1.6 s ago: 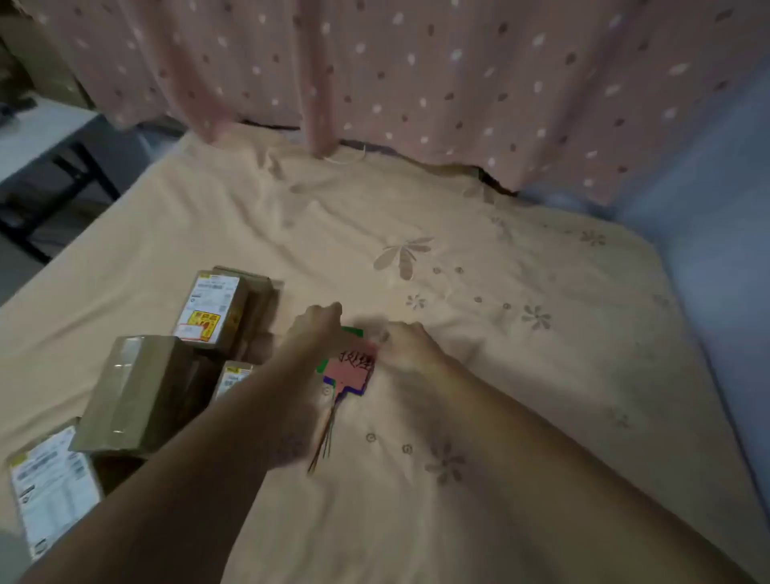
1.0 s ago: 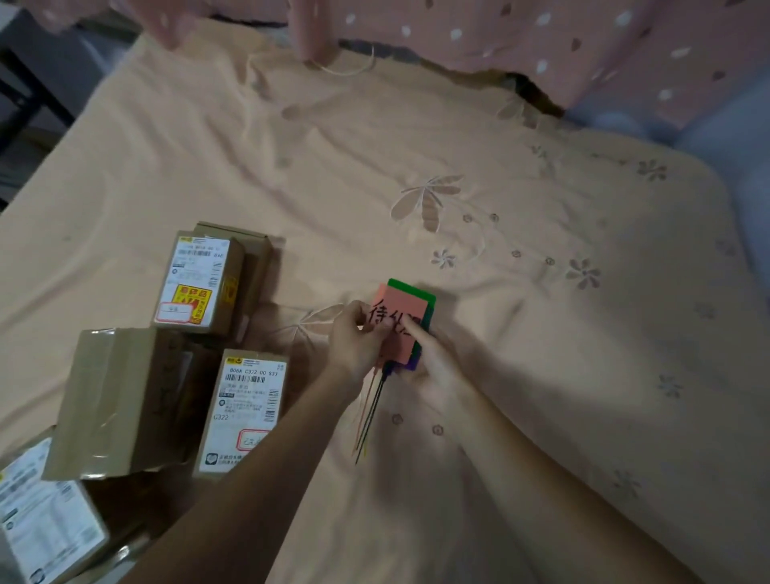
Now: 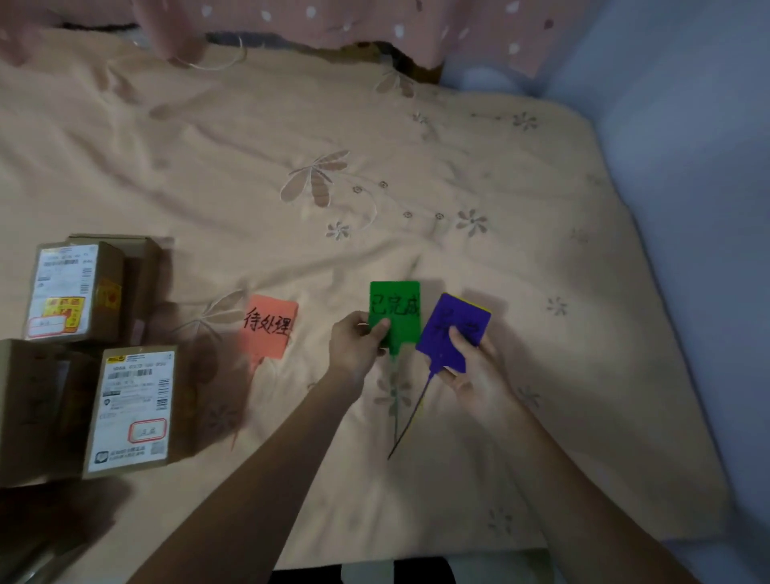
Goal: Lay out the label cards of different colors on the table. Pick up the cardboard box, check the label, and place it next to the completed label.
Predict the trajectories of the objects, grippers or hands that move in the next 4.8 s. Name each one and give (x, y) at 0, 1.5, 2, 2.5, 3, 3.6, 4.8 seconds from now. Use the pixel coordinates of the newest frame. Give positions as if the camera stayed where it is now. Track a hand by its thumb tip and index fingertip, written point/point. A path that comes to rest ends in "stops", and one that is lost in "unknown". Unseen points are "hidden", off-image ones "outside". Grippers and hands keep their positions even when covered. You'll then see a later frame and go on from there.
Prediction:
purple label tag: (452, 330) (510, 333) stops
yellow label tag: (474, 305) (603, 343) stops
cardboard box with shipping label and status sticker: (136, 408) (136, 408) (136, 408) (126, 411) (58, 435) (142, 550) (420, 440)
left hand: (384, 328)/(381, 333) (473, 355)/(463, 357) (205, 459)/(199, 459) (126, 491)/(95, 448) (44, 476)/(12, 433) (133, 520)/(150, 480) (269, 485)/(280, 474)
right hand: (444, 334)/(446, 323) (649, 364)/(642, 356) (311, 375)/(304, 372) (132, 415)/(165, 381) (146, 398)/(147, 368) (242, 486)/(270, 417) (452, 410)/(444, 395)

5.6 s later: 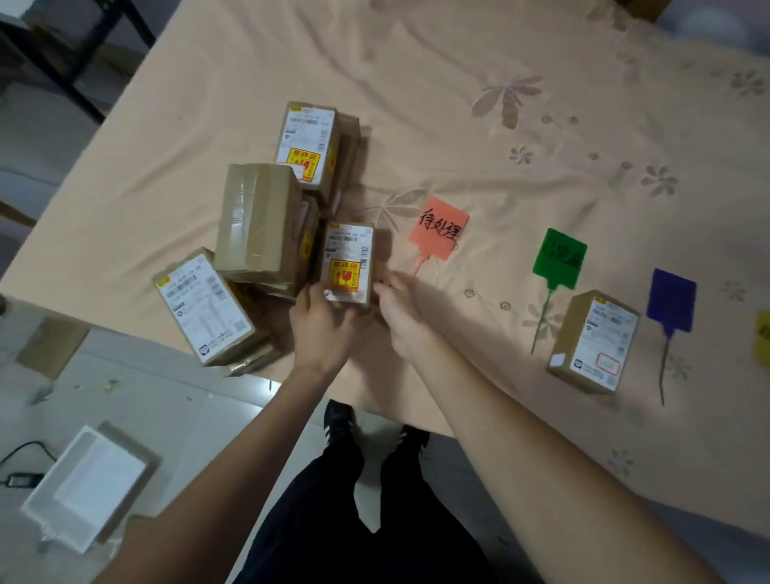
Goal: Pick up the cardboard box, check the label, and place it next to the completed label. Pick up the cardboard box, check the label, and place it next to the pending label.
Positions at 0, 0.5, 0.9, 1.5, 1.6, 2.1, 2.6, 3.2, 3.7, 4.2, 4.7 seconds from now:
cardboard box with fragile stickers, marked 4-4: (348, 264) (414, 222) (496, 190) (502, 317) (520, 371) (584, 382) (583, 370) stops
cardboard box with long handwritten number: (207, 306) (207, 306) (207, 306) (207, 306) (207, 306) (207, 306) (207, 306) (203, 303) (42, 219) (201, 125) (333, 279)
left hand: (352, 311)/(330, 289) (360, 248)/(363, 214) (439, 230)/(439, 179) (459, 354)/(476, 318) (436, 390)/(454, 370) (388, 404)/(404, 393) (293, 350)/(303, 337) (208, 328)/(206, 319) outside/(16, 248) (147, 206)/(165, 135) (298, 308)/(315, 261)
right hand: (371, 287)/(363, 270) (436, 247)/(438, 232) (509, 251)/(513, 193) (495, 346)/(542, 303) (497, 390)/(549, 355) (538, 394)/(609, 390) (434, 327)/(442, 305) (229, 323)/(234, 315) (141, 284)/(133, 234) (300, 219)/(295, 144) (376, 326)/(378, 272)

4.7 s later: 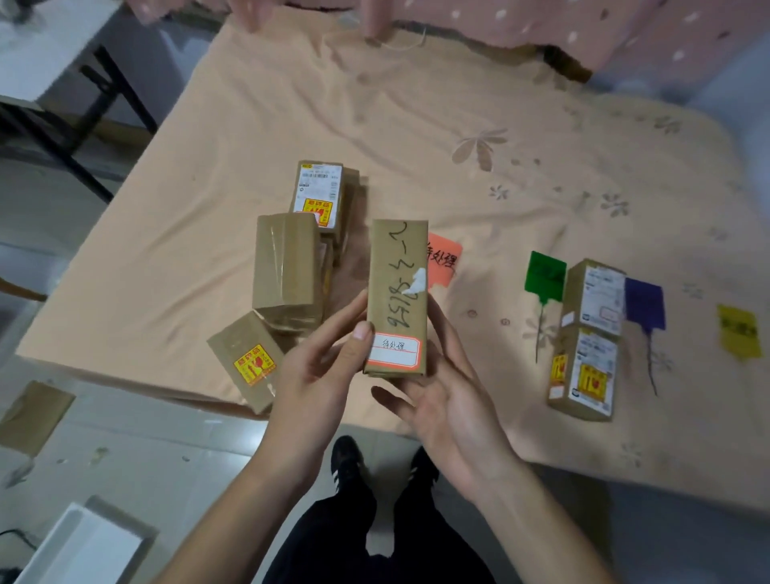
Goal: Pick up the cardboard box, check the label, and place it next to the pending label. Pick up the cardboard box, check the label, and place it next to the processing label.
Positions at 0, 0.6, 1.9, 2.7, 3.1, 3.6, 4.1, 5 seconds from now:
cardboard box with long handwritten number: (398, 296) (475, 319) (474, 342) stops
cardboard box with fragile stickers: (249, 360) (249, 360) (306, 276) (478, 301) stops
plain taped cardboard box: (288, 265) (288, 265) (288, 265) (288, 265) (288, 265) (295, 259) (343, 193) (703, 329)
left hand: (367, 324)/(374, 285) (383, 375)/(395, 358) (255, 338)/(258, 315) (381, 363)/(391, 351) (232, 307)/(245, 299) (237, 245)/(272, 249) (297, 218)/(302, 188) (716, 346)/(690, 289)
right hand: (419, 340)/(416, 294) (449, 343)/(492, 315) (324, 331)/(317, 281) (473, 322)/(492, 303) (423, 307)/(429, 281) (292, 261)/(305, 239) (351, 198)/(346, 188) (750, 340)/(691, 298)

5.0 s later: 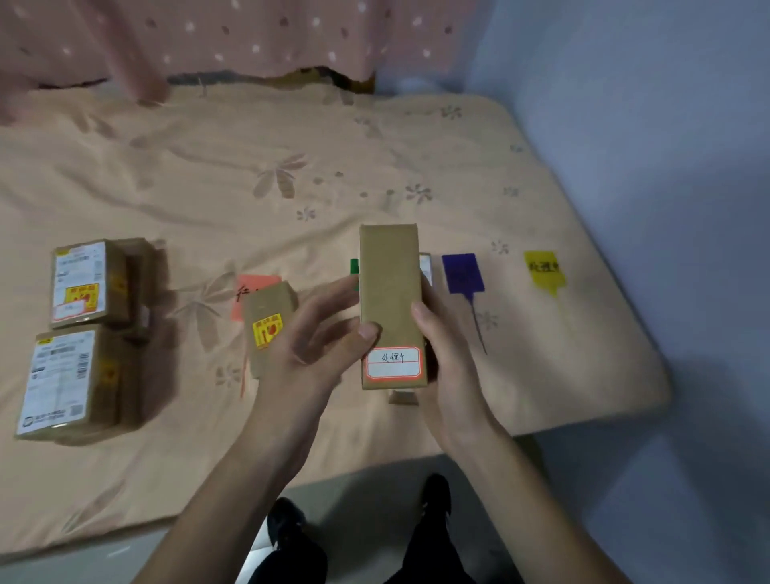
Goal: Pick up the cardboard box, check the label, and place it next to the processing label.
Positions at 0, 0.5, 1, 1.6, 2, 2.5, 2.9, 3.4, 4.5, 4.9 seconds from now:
cardboard box with fragile stickers: (271, 325) (271, 325) (271, 325) (271, 325) (271, 325) (271, 325) (271, 325) (271, 325) (273, 326) (275, 292)
plain taped cardboard box: (392, 306) (547, 341) (577, 314) (597, 277) (541, 326) (519, 322) (481, 319) (417, 342) (398, 358) (402, 345)
left hand: (365, 327)/(353, 278) (559, 347)/(544, 324) (593, 318)/(572, 297) (614, 284)/(599, 259) (543, 337)/(532, 328) (511, 372)/(508, 367) (476, 371)/(477, 362) (380, 390)/(381, 377) (308, 341)/(237, 352) (265, 332)/(288, 311)
right hand: (406, 308)/(395, 277) (582, 336)/(552, 313) (607, 313)/(580, 292) (628, 284)/(599, 260) (557, 319)/(561, 283) (514, 321)/(534, 286) (481, 321)/(496, 279) (411, 349)/(421, 291) (403, 357)/(395, 330) (407, 347)/(401, 315)

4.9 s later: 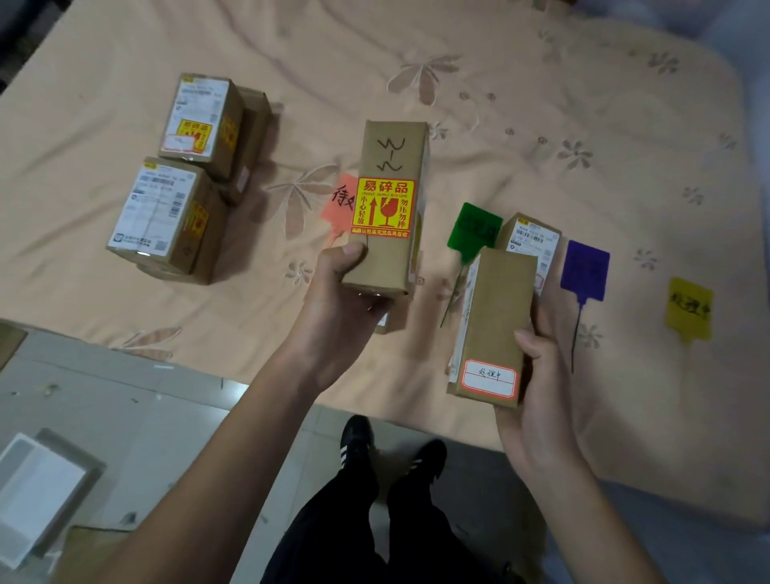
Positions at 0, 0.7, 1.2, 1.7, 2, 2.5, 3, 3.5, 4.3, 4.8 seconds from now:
cardboard box with fragile stickers: (387, 207) (395, 218) (431, 184) (375, 242) (373, 256) (366, 262) (363, 263) (373, 268) stops
plain taped cardboard box: (493, 325) (498, 323) (493, 323) (503, 322) (515, 260) (491, 242) (394, 395) (623, 427) (764, 394) hidden
left hand: (364, 250)/(390, 235) (409, 267)/(336, 213) (422, 257)/(359, 236) (397, 285)/(332, 272) (392, 278)/(347, 283) (375, 286)/(358, 289) (350, 297)/(327, 289) (550, 385)/(557, 379) (642, 416)/(654, 411) (301, 277)/(315, 265)
right hand: (509, 335)/(511, 293) (517, 331)/(519, 283) (515, 326)/(523, 281) (516, 334)/(519, 289) (533, 278)/(531, 231) (503, 268)/(512, 199) (407, 400)/(422, 343) (622, 435)/(650, 391) (730, 383)/outside (384, 240)/(372, 224)

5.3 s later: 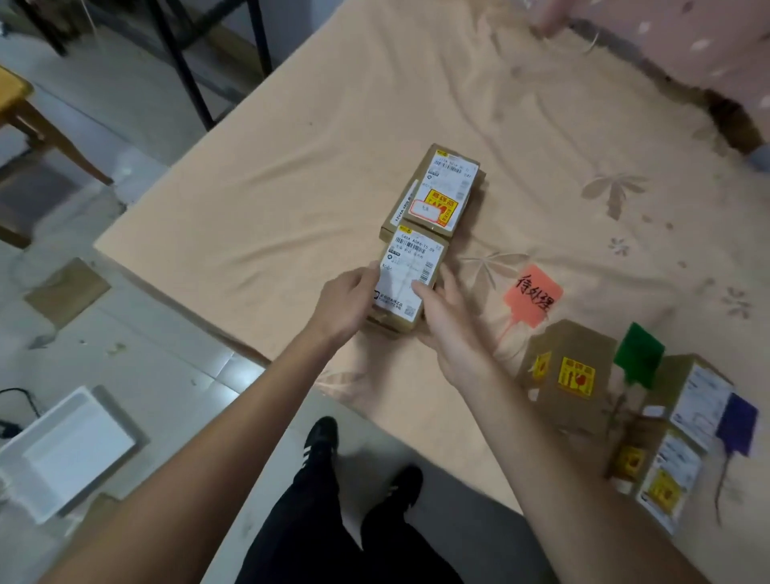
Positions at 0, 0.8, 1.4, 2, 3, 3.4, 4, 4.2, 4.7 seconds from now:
cardboard box with shipping label and side fragile sticker: (407, 275) (567, 262) outside outside outside stops
taped cardboard box with fragile sticker: (385, 328) (385, 328) (385, 328) (385, 328) (385, 328) (385, 328) (464, 279) (590, 307) outside
left hand: (373, 262)/(381, 295) (548, 281)/(549, 244) outside outside (728, 511)/(733, 484) (355, 281)/(347, 275) (445, 274)/(439, 278) (600, 309)/(570, 299) outside
right hand: (412, 283)/(424, 259) (609, 305)/(563, 266) outside outside outside (442, 319)/(440, 296) (509, 280)/(464, 265) (666, 343)/(573, 287) outside

